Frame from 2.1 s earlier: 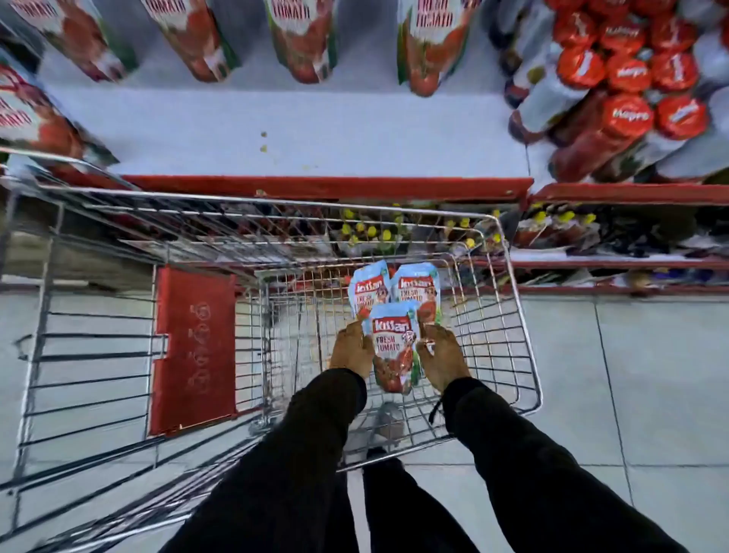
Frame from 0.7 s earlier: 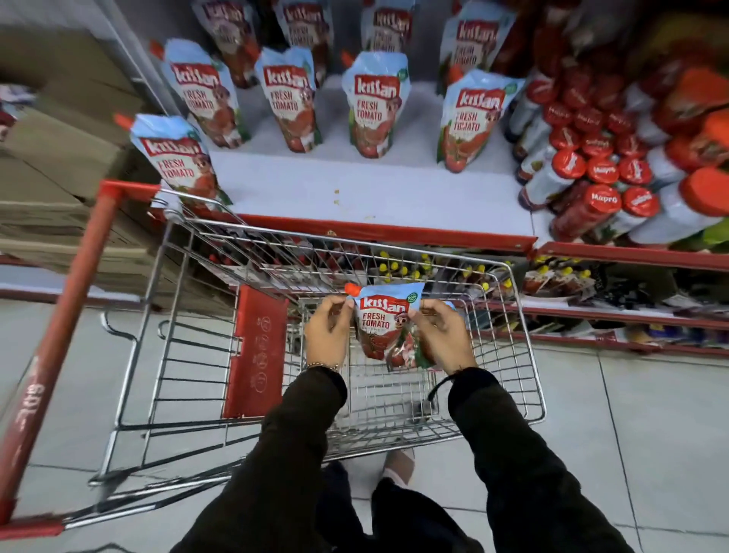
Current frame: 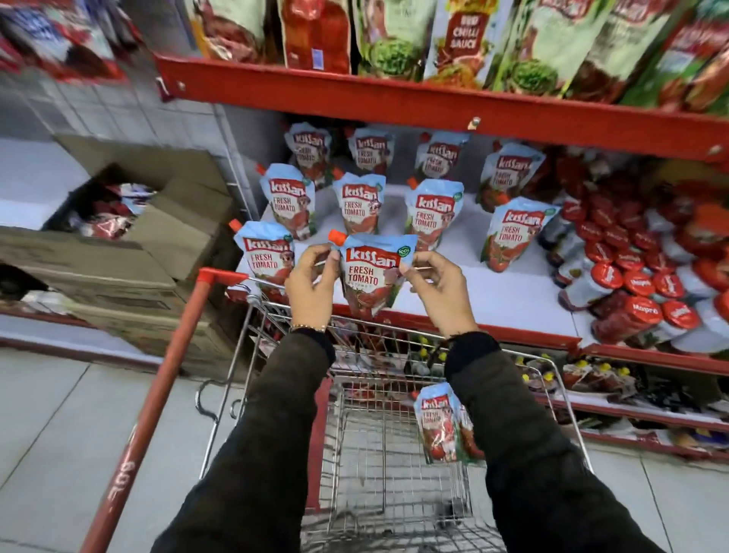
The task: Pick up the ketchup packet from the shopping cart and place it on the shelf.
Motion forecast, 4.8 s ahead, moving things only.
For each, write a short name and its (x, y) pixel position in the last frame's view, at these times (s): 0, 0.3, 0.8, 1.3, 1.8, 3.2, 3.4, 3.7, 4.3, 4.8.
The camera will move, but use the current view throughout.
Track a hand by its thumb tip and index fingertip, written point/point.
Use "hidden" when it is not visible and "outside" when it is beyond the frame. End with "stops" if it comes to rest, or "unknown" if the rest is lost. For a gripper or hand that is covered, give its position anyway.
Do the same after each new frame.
Kissan tomato ketchup pouch: (371, 274) (356, 267) (354, 274) (347, 272) stops
Kissan tomato ketchup pouch: (436, 424) (436, 424) (436, 424) (436, 424) (436, 424) (429, 428) (435, 424) (446, 411) (451, 345) (442, 279)
left hand: (335, 253)/(339, 253) (324, 246)/(325, 249) (323, 259)/(322, 259) (338, 297)/(325, 281) (423, 399)/(421, 390) (414, 417)/(420, 418) (415, 415)/(420, 414) (418, 407)/(413, 399) (419, 336)/(417, 330) (413, 268)/(411, 268)
right hand: (403, 268)/(405, 265) (386, 262)/(388, 260) (379, 272)/(383, 267) (398, 309)/(402, 297) (468, 407)/(467, 400) unknown

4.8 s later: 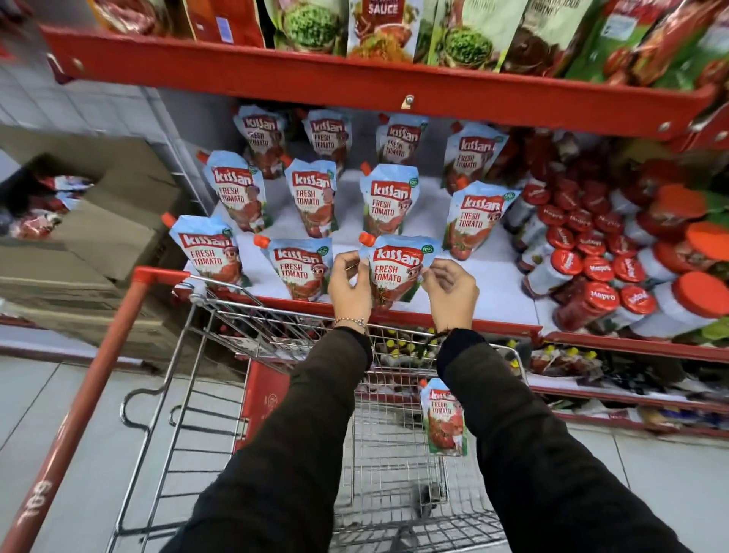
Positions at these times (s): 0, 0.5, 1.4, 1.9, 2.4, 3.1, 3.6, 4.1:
Kissan tomato ketchup pouch: (444, 418) (444, 418) (444, 418) (444, 418) (452, 410) (455, 409) (490, 403) (537, 328)
left hand: (362, 261)/(361, 260) (363, 264)/(361, 264) (363, 304)/(354, 289) (410, 397)/(405, 386) (421, 407)/(420, 409) (419, 402)/(417, 401) (439, 380)/(436, 376) (467, 302)/(469, 302)
right hand: (425, 271)/(428, 265) (422, 277)/(423, 273) (430, 311)/(433, 300) (470, 404)/(475, 404) (469, 421)/(465, 422) (472, 413)/(468, 406) (501, 395)/(500, 390) (537, 318)/(538, 313)

